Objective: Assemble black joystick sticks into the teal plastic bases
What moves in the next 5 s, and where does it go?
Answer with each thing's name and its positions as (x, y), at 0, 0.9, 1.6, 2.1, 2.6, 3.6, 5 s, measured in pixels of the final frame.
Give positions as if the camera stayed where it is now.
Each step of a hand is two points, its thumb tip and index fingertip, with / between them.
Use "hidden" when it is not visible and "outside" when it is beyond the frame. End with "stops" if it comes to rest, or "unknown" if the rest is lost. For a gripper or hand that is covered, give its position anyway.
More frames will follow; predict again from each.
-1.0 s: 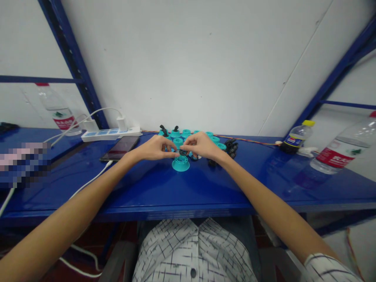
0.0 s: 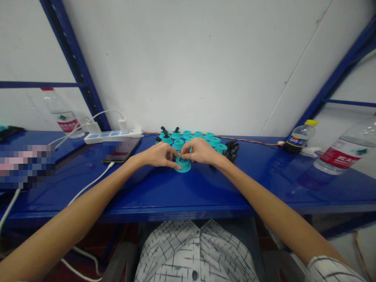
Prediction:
left hand: (181, 169)/(176, 164) (179, 166)/(179, 162) (179, 166)/(180, 163) (180, 166)/(180, 165) (183, 167)/(180, 157) (184, 167)/(183, 157) (185, 168)/(180, 160)
right hand: (184, 157)/(180, 158) (183, 157)/(180, 156) (185, 158)/(181, 157) (184, 160)/(181, 159) (186, 159)/(184, 159) (185, 160)/(187, 153) (185, 160)/(186, 155)

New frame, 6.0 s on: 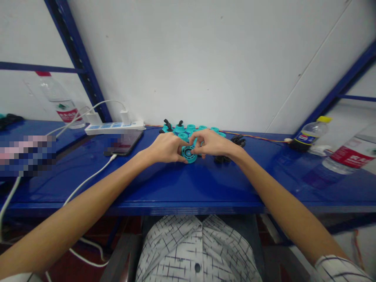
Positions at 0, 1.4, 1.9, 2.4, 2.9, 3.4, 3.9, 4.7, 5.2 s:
teal plastic base: (189, 154) (181, 159) (178, 158) (180, 156) (182, 154) (184, 155) stops
small ring insert: (188, 153) (181, 156) (177, 156) (179, 154) (182, 152) (184, 152) (184, 152) hidden hidden
left hand: (187, 161)/(182, 154) (181, 165)/(173, 159) (177, 164)/(171, 159) (181, 162)/(178, 157) (185, 159)/(181, 152) (187, 159)/(182, 153) (188, 159)/(182, 153) (188, 161)/(179, 157) (188, 162)/(178, 157)
right hand: (193, 153)/(190, 149) (196, 143)/(199, 144) (193, 151)/(192, 150) (190, 156)/(188, 153) (203, 134)/(202, 137) (215, 149)/(218, 148) (193, 139)/(193, 141) (186, 150)/(184, 149) (186, 150)/(184, 149)

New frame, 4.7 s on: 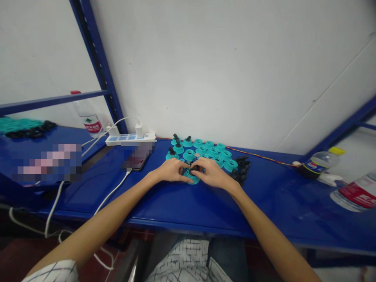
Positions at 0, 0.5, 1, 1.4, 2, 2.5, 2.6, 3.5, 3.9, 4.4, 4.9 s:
right hand: (193, 172)/(191, 171) (193, 172)/(191, 170) (193, 172)/(191, 172) (192, 171)/(190, 172) (190, 172)/(191, 174) (190, 170)/(193, 172) (190, 170)/(192, 170) (190, 165)/(191, 169) (192, 164)/(197, 168) (192, 165)/(201, 173) (191, 169)/(202, 178)

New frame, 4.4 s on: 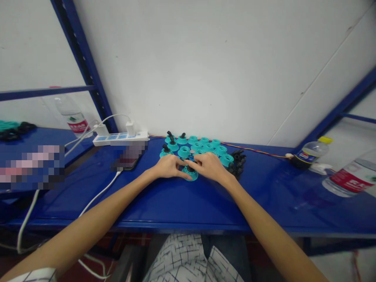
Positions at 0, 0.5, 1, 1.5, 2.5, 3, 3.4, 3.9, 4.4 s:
left hand: (192, 179)/(182, 174) (192, 179)/(184, 174) (191, 178)/(182, 174) (193, 180)/(184, 174) (195, 179)/(188, 171) (196, 178)/(189, 170) (196, 178)/(189, 171) (196, 179)/(182, 174) (197, 178)/(186, 173)
right hand: (187, 161)/(197, 169) (187, 165)/(198, 174) (189, 170)/(187, 169) (187, 165)/(189, 170) (191, 162)/(200, 167) (191, 166)/(198, 167) (192, 169)/(189, 167) (188, 161)/(189, 162) (191, 162)/(193, 166)

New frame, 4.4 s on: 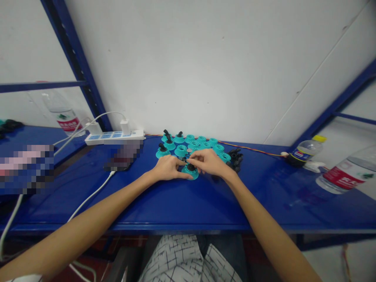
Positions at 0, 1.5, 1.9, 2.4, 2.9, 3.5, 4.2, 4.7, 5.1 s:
right hand: (188, 161)/(190, 165) (186, 166)/(189, 166) (186, 159)/(186, 161) (188, 160)/(194, 165) (189, 160)/(199, 169) (188, 164)/(202, 172) (190, 170)/(188, 169) (187, 170)/(190, 169) (187, 172)/(187, 173)

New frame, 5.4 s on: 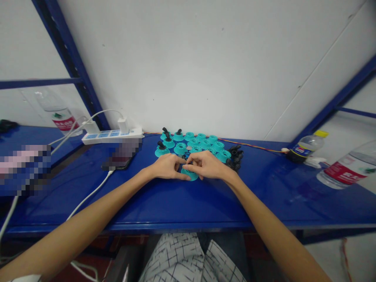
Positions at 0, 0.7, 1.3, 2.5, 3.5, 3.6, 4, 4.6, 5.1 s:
teal plastic base: (189, 174) (186, 172) (184, 163) (178, 141) stops
black joystick stick: (190, 164) (188, 165) (190, 157) (180, 135) stops
teal plastic base: (180, 149) (180, 149) (180, 149) (180, 149) (182, 141) (186, 139) (180, 170) stops
left hand: (191, 180)/(183, 173) (189, 180)/(177, 172) (191, 169)/(185, 160) (166, 142)/(164, 146) (173, 154)/(173, 155) (173, 153)/(173, 154) (172, 152)/(172, 153) (174, 153)/(174, 156) (176, 154)/(172, 158)
right hand: (184, 168)/(187, 170) (190, 167)/(186, 166) (186, 157)/(188, 158) (178, 135)/(180, 135) (183, 141)/(185, 143) (186, 141)/(188, 144) (179, 157)/(184, 161) (189, 149)/(189, 150) (189, 153)/(185, 155)

